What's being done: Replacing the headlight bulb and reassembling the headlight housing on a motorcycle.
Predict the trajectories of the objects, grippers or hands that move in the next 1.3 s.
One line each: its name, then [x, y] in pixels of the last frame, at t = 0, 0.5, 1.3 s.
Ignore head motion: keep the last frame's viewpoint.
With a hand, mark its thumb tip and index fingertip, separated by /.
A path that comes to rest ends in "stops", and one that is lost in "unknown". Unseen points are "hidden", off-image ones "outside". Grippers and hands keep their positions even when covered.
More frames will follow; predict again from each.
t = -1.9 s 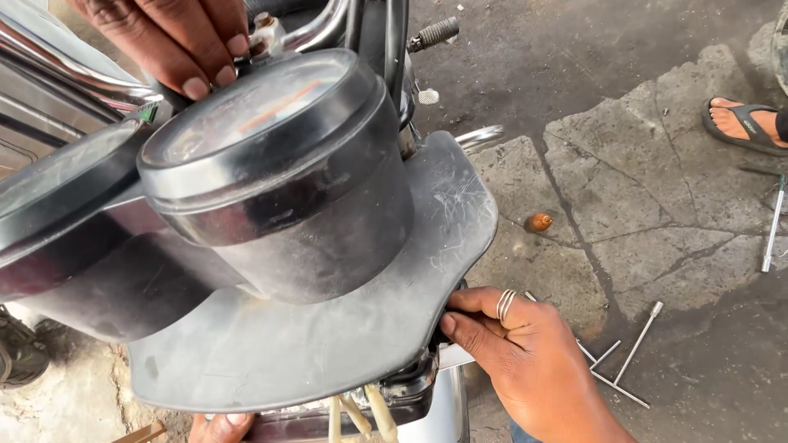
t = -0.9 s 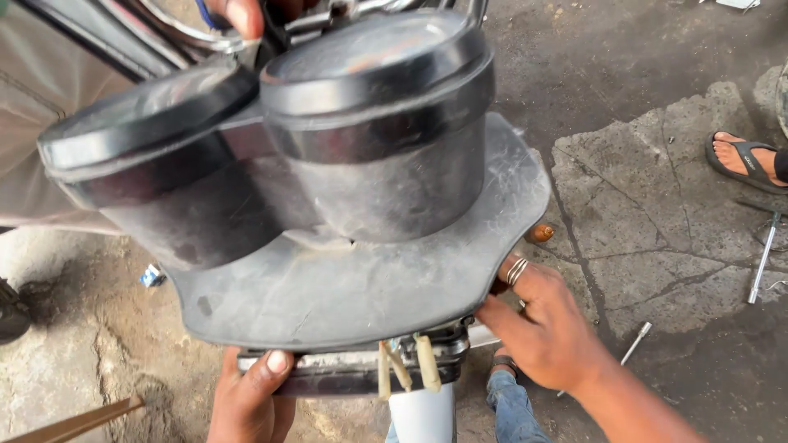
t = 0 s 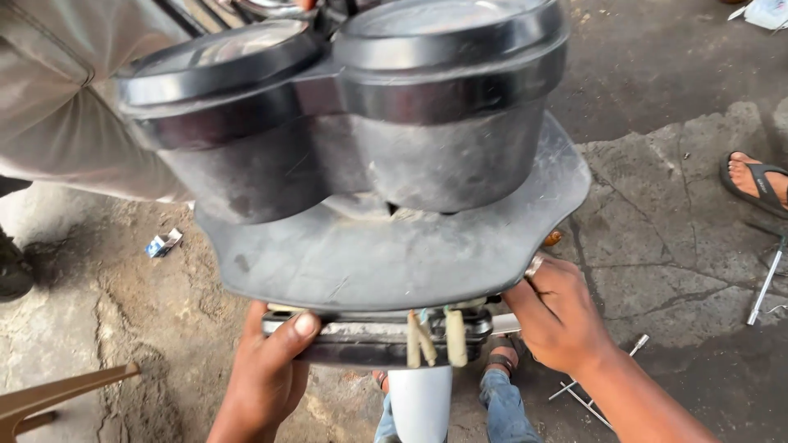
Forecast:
left hand: [301, 321]/[296, 278] [310, 314]/[297, 254] [304, 312]/[290, 256]

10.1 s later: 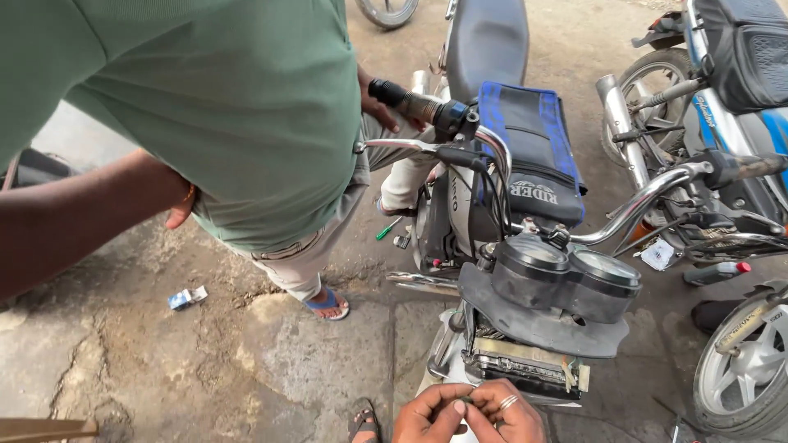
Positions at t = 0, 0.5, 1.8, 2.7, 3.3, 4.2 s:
black rectangular headlight unit: [527, 373] [527, 373] [508, 382] [514, 385] [511, 380] [509, 378]
small metal bolt: [467, 402] [460, 365] [464, 354] [463, 355] [465, 349] [465, 348]
left hand: [457, 401]/[465, 392] [453, 368]/[457, 359] [460, 352]/[461, 355] [462, 354]/[461, 353] [462, 349]/[462, 347] [462, 349]/[466, 341]
right hand: [468, 406]/[474, 397] [458, 379]/[464, 369] [487, 400]/[504, 354] [488, 413]/[496, 344] [483, 406]/[493, 340] [479, 402]/[491, 338]

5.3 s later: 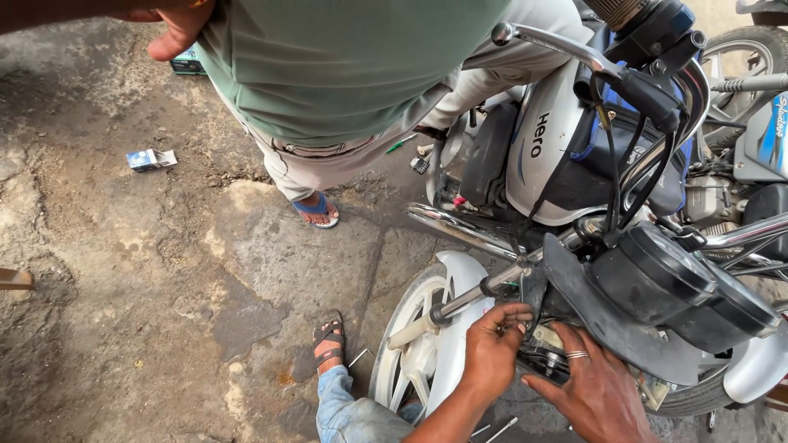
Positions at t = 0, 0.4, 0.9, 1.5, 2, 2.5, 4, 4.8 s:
black rectangular headlight unit: [557, 359] [555, 358] [553, 354] [553, 353] [552, 350] [569, 355] [574, 357] [579, 362]
left hand: [519, 325]/[527, 309] [526, 323]/[522, 305] [523, 323]/[524, 299] [522, 320]/[518, 297] [524, 314]/[517, 292] [515, 317]/[517, 295] [514, 317]/[510, 289] [513, 311]/[513, 288]

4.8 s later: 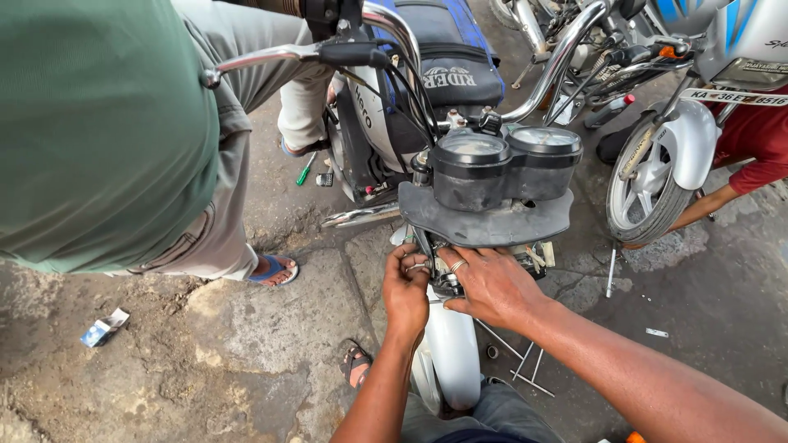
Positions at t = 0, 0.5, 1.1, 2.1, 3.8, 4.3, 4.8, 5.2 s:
black rectangular headlight unit: [486, 273] [485, 273] [497, 269] [497, 269] hidden hidden [423, 256] [445, 271]
steel T-handle socket wrench: [539, 359] [539, 359] [539, 359] [539, 359] [525, 352] [534, 337] [548, 316] [552, 263]
right hand: [449, 308]/[441, 245] [447, 309]/[442, 247] [447, 313]/[448, 257] [530, 388]/[537, 363] [513, 379]/[520, 385] unknown

